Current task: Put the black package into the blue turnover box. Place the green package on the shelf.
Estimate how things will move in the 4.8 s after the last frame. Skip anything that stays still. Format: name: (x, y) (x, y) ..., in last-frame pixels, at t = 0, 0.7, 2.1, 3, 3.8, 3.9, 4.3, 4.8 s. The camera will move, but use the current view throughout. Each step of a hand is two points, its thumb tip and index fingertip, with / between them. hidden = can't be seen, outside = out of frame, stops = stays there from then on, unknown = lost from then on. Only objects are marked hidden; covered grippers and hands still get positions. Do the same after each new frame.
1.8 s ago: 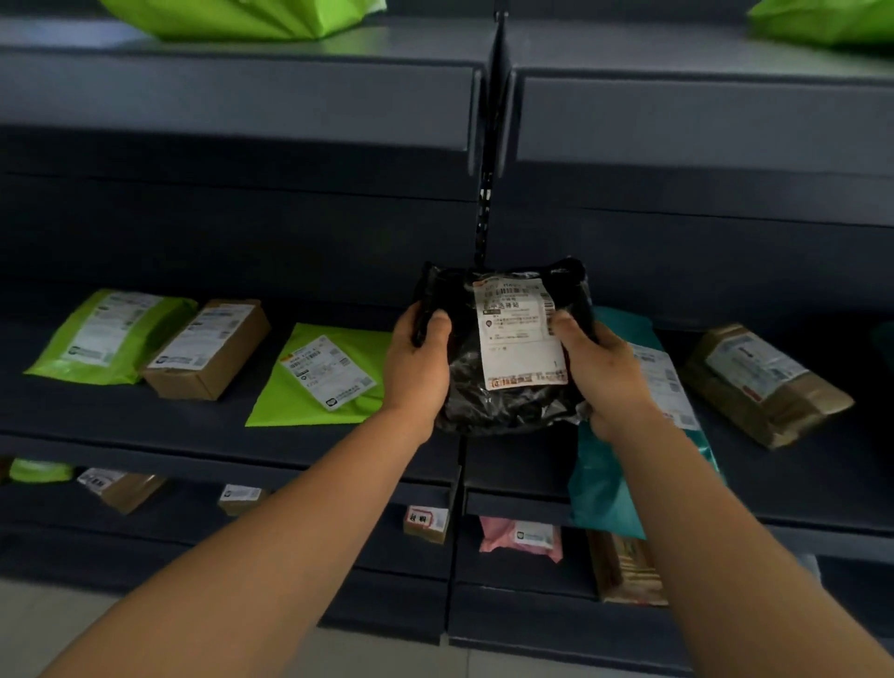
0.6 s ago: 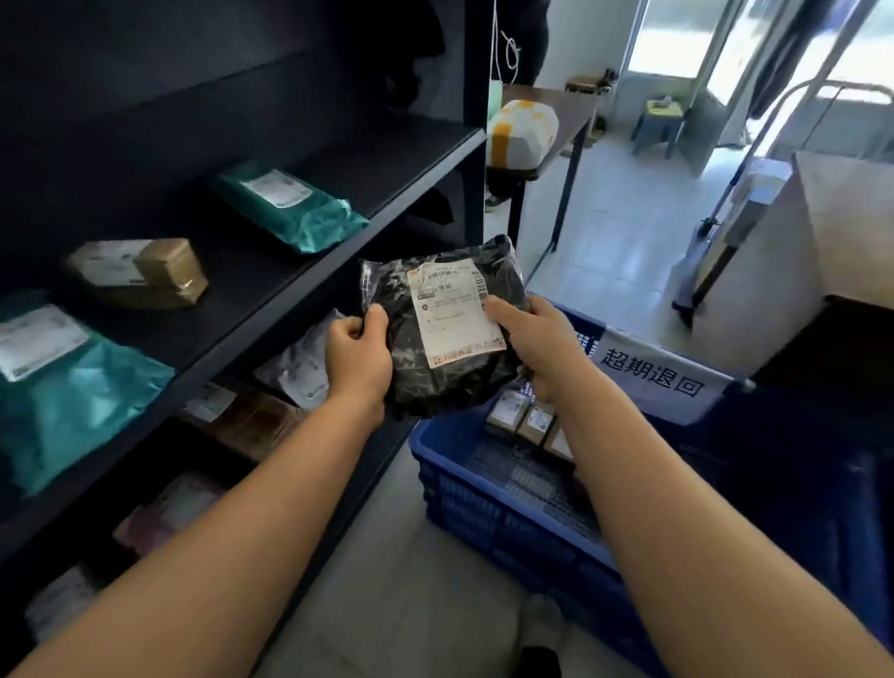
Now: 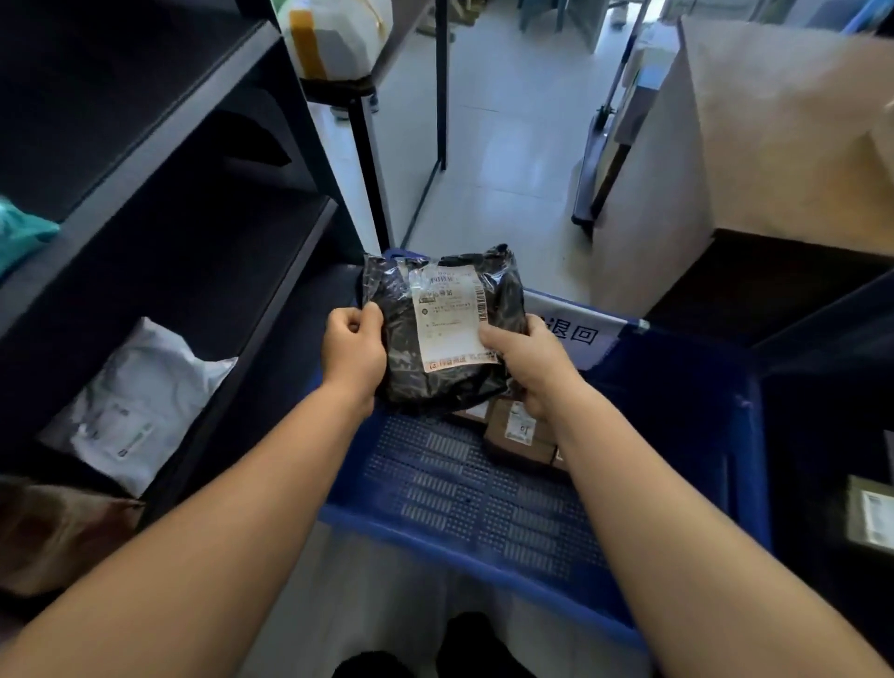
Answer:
black plastic package: (443, 330) (428, 405) (407, 442) (407, 442) hidden hidden hidden hidden
teal green mailer bag: (20, 235) (20, 235) (20, 235) (20, 235) (20, 235) (20, 235) (20, 235) outside
left hand: (368, 301)/(368, 316) (389, 343)/(385, 344) (391, 376)/(386, 375) (165, 275)/(179, 269) outside unknown
right hand: (474, 331)/(489, 319) (451, 410)/(464, 415) (433, 393)/(446, 397) (267, 254)/(263, 262) outside outside outside outside

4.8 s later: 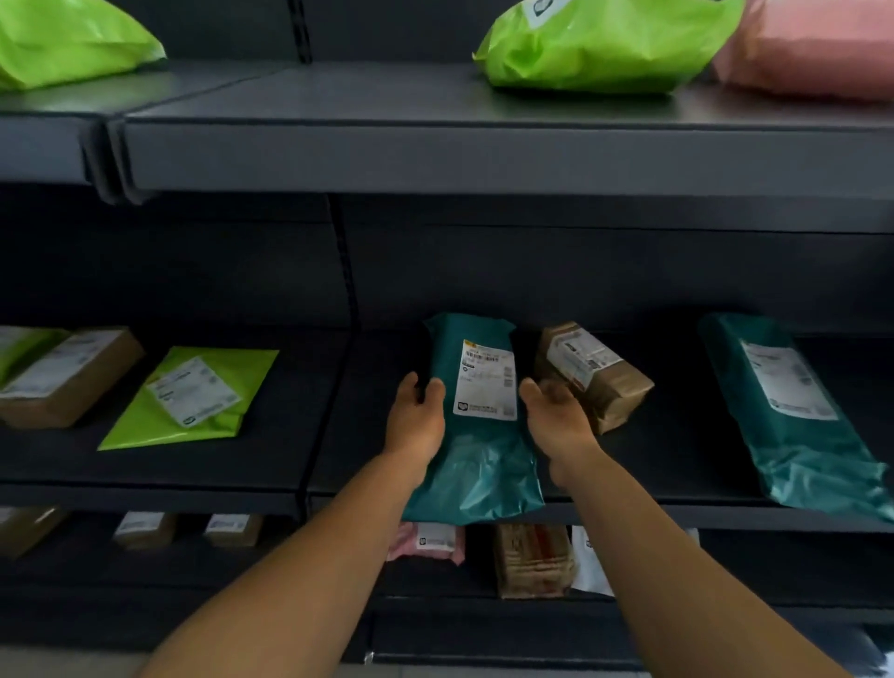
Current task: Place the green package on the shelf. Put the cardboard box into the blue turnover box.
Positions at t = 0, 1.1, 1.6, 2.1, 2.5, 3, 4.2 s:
teal green mailer bag: (475, 417) (471, 393) (464, 429) (461, 411) stops
taped brown cardboard box: (594, 375) (594, 375) (594, 375) (586, 366) (578, 370) (570, 358) (623, 406)
left hand: (434, 373)/(412, 365) (438, 397)/(436, 374) (449, 375)/(421, 355) (549, 361)/(528, 338) (593, 370)/(585, 350) (622, 396)/(568, 352) (614, 420)/(611, 355)
right hand: (521, 375)/(530, 383) (505, 400)/(504, 378) (499, 395)/(518, 380) (577, 382)/(645, 344) (632, 350)/(628, 351) (631, 354)/(603, 371) (729, 361)/(680, 361)

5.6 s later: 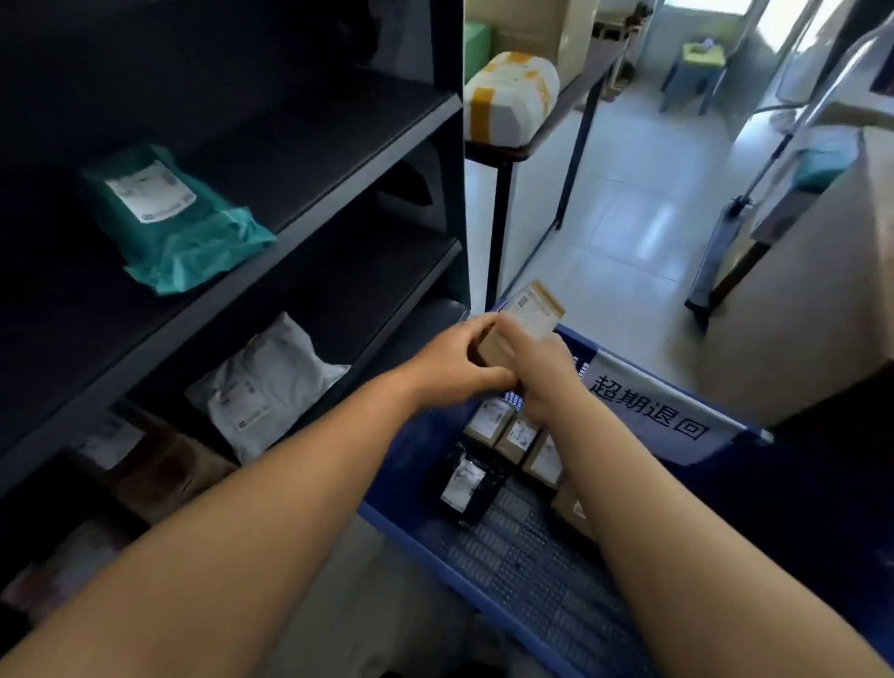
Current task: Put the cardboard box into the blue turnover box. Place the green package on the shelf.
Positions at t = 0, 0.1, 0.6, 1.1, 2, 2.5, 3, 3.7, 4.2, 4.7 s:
taped brown cardboard box: (521, 322) (555, 338) (561, 409) (519, 489) (511, 485) (510, 488) (510, 488) hidden hidden hidden
left hand: (507, 374)/(507, 318) (523, 374)/(543, 342) (530, 420)/(541, 405) (498, 440)/(500, 434) (492, 440)/(495, 435) (489, 372)/(489, 364) (366, 262)/(365, 251) outside (9, 205)/(13, 215) (126, 210)/(85, 218)
right hand: (486, 317)/(500, 321) (507, 338)/(529, 340) (530, 415)/(555, 417) (502, 493)/(524, 495) (500, 481)/(536, 487) (528, 378)/(531, 385) (438, 259)/(426, 273) (108, 165)/(111, 198) (141, 165)/(181, 165) (186, 199)/(216, 180)

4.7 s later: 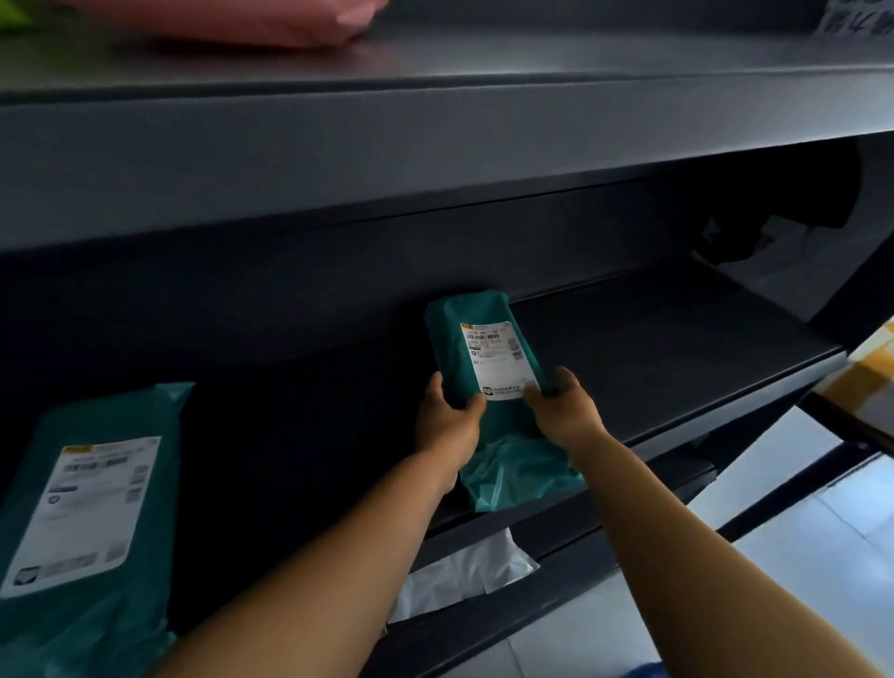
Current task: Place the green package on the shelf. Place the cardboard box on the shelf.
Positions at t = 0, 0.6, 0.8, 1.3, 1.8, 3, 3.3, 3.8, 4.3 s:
teal green mailer bag: (501, 398) (498, 368) (499, 357) (503, 363) (504, 397) (476, 544) (476, 544) hidden hidden
left hand: (482, 389)/(437, 366) (483, 406)/(453, 359) (483, 402)/(453, 353) (489, 401)/(456, 353) (506, 401)/(483, 379) outside unknown
right hand: (527, 384)/(555, 366) (528, 380)/(538, 357) (531, 375)/(541, 348) (537, 371)/(544, 346) (533, 375)/(539, 363) outside/(149, 629) outside unknown

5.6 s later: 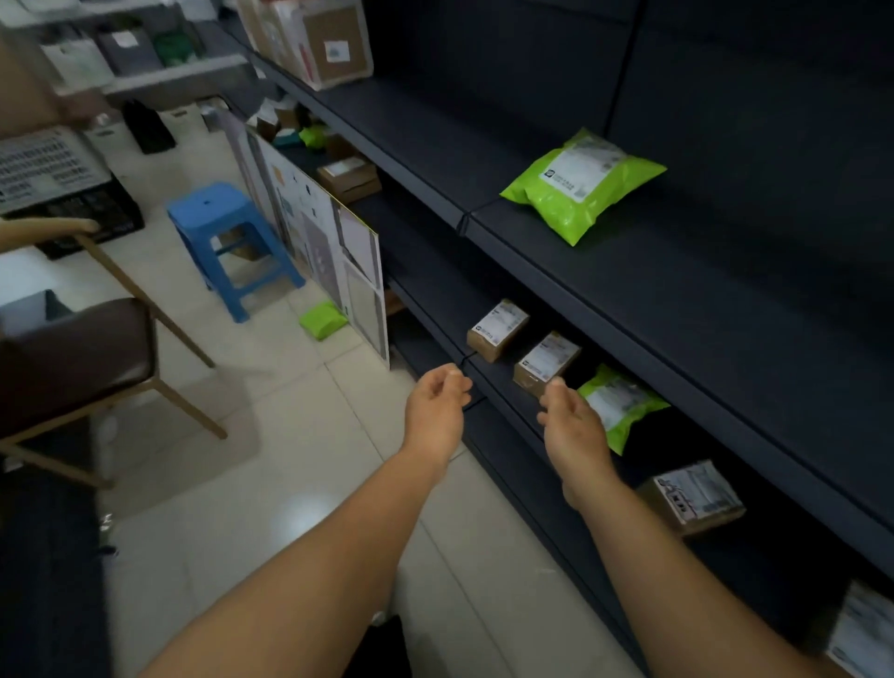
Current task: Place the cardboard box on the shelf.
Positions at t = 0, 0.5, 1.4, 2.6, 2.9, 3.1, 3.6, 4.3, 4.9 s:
left hand: (456, 370)/(463, 368) (441, 315)/(436, 310) (480, 324)/(480, 314) (475, 334)/(480, 320) (481, 328)/(484, 314) (481, 321)/(481, 305) (533, 356)/(532, 339) (529, 373)/(532, 351) (525, 376)/(530, 352)
right hand: (558, 377)/(545, 380) (500, 334)/(497, 343) (497, 334)/(518, 331) (504, 342)/(520, 327) (498, 338)/(513, 330) (492, 336)/(512, 328) (545, 358)/(576, 357) (544, 375)/(560, 365) (541, 380)/(562, 369)

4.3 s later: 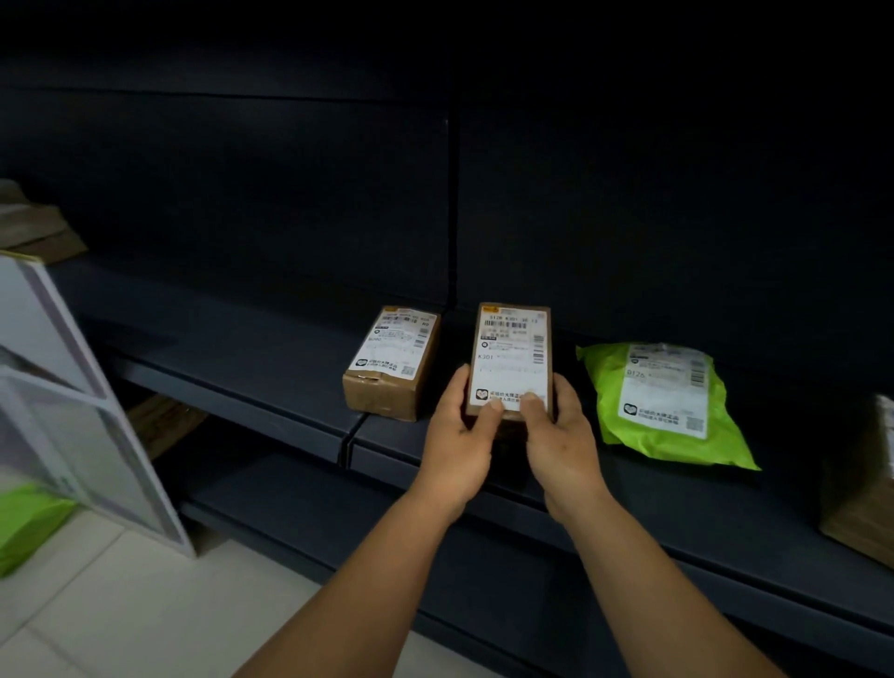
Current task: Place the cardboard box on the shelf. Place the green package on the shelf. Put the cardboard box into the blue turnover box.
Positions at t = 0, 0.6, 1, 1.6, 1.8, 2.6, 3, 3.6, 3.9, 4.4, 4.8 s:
small cardboard box with check mark: (511, 362) (519, 355) (504, 372) (501, 379) stops
lime green mailer bag: (666, 403) (666, 403) (666, 403) (647, 399) (651, 400) (659, 388) (667, 385) (661, 398) stops
cardboard box with red-stamped label: (862, 478) (862, 478) (862, 478) (862, 478) (862, 478) (862, 478) (862, 478) (862, 478) (862, 478) (893, 489) (882, 488)
left hand: (498, 400)/(477, 360) (494, 411)/(479, 358) (485, 374)/(460, 348) (630, 360)/(600, 318) (628, 374)/(595, 338) (605, 398)/(612, 360) (610, 403)/(617, 362) (653, 380)/(595, 336) (773, 365)/(714, 314) (893, 424)/(825, 389) outside
right hand: (526, 391)/(538, 363) (526, 404)/(547, 366) (524, 385)/(555, 363) (692, 350)/(721, 314) (704, 374)/(741, 348) (698, 405)/(699, 373) (704, 403)/(708, 370) (743, 374)/(773, 360) (841, 336)/(875, 320) outside outside

